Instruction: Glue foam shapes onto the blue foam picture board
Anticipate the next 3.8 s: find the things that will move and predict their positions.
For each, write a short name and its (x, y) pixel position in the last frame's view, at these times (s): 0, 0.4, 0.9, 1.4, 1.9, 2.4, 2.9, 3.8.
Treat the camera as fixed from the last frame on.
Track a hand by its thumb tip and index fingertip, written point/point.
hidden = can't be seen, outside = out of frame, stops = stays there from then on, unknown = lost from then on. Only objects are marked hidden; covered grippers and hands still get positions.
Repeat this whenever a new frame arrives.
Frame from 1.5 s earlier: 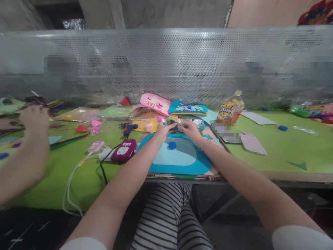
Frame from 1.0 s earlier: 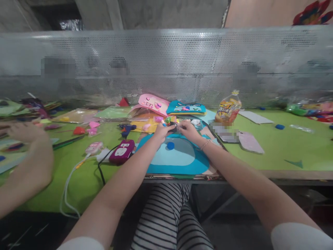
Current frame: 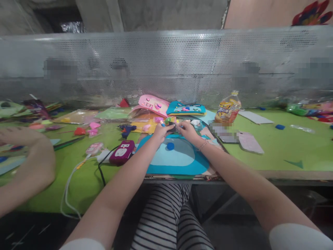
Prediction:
left hand: (176, 126)/(169, 124) (175, 125)/(169, 123) (177, 128)/(173, 126) (170, 122)/(166, 121) (168, 121)/(163, 121) (171, 122)/(166, 122) (171, 122)/(169, 122) (172, 120)/(169, 123)
right hand: (179, 128)/(179, 130) (179, 126)/(181, 130) (178, 129)/(179, 131) (183, 118)/(185, 123) (185, 117)/(187, 124) (182, 120)/(184, 123) (177, 125)/(178, 128) (181, 120)/(184, 128)

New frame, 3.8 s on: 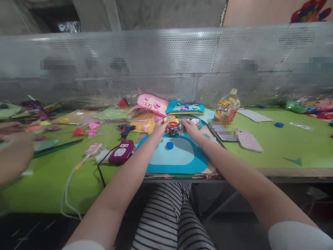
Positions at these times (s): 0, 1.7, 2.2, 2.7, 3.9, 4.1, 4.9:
right hand: (180, 119)/(183, 127) (179, 126)/(183, 129) (181, 127)/(181, 129) (181, 127)/(180, 128) (177, 128)/(179, 130) stops

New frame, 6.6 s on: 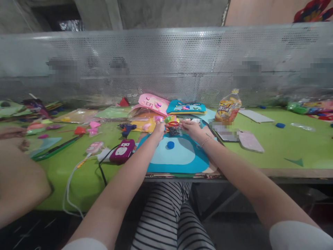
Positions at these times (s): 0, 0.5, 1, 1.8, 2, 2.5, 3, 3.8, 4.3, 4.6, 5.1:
left hand: (167, 124)/(164, 122) (171, 124)/(168, 122) (171, 124)/(168, 123) (173, 125)/(170, 123) (173, 125)/(170, 124) (175, 126)/(173, 125) (175, 126)/(172, 125) (181, 129)/(177, 128) stops

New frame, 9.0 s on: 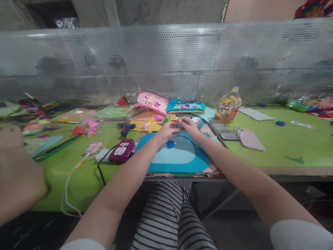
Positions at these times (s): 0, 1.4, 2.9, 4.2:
small light blue foam piece: (178, 126) (174, 123) (175, 124) (169, 132)
left hand: (182, 129)/(178, 125) (173, 120)/(171, 121) (175, 123)/(173, 122) (170, 129)/(170, 128)
right hand: (179, 121)/(178, 122) (173, 126)/(172, 123) (176, 122)/(174, 122) (169, 134)/(168, 130)

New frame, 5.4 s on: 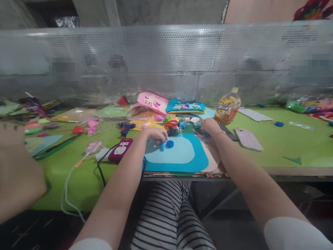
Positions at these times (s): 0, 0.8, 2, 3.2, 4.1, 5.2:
right hand: (200, 123)/(204, 122) (168, 153)/(165, 145) (169, 156)/(164, 152) (170, 153)/(171, 145) (170, 152)/(163, 145) (170, 151)/(165, 148)

